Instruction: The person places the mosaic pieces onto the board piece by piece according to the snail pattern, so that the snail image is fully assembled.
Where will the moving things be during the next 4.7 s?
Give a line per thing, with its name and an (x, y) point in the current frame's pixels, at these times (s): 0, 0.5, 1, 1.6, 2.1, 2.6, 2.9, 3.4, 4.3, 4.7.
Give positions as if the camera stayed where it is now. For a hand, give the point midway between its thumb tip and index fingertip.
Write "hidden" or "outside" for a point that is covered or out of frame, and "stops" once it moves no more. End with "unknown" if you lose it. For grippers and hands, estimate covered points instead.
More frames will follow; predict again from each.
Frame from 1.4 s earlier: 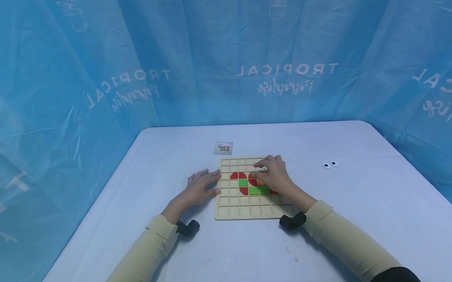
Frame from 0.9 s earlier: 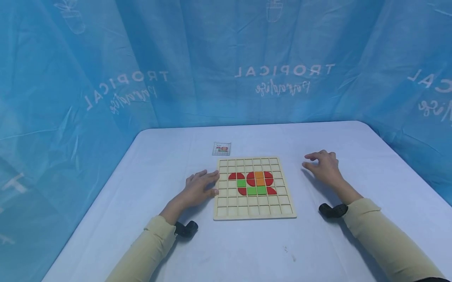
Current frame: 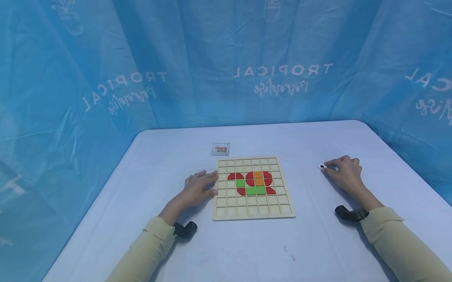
white eye tile with black pupil: (322, 166) (311, 166) (269, 167) (241, 165) (239, 166) stops
right hand: (319, 167) (308, 167) (265, 168) (237, 165) (235, 167) (234, 167) (237, 164) (285, 160) (324, 164) (325, 166)

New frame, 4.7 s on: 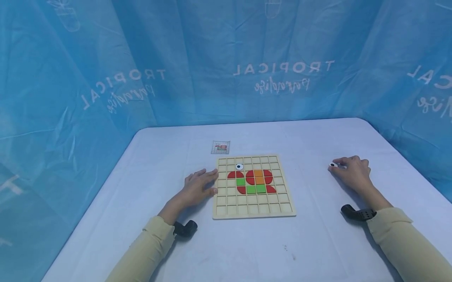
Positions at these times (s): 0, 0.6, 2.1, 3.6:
white eye tile with black pupil: (333, 164) (326, 165) (230, 166) (229, 167)
right hand: (326, 164) (321, 166) (226, 165) (225, 165)

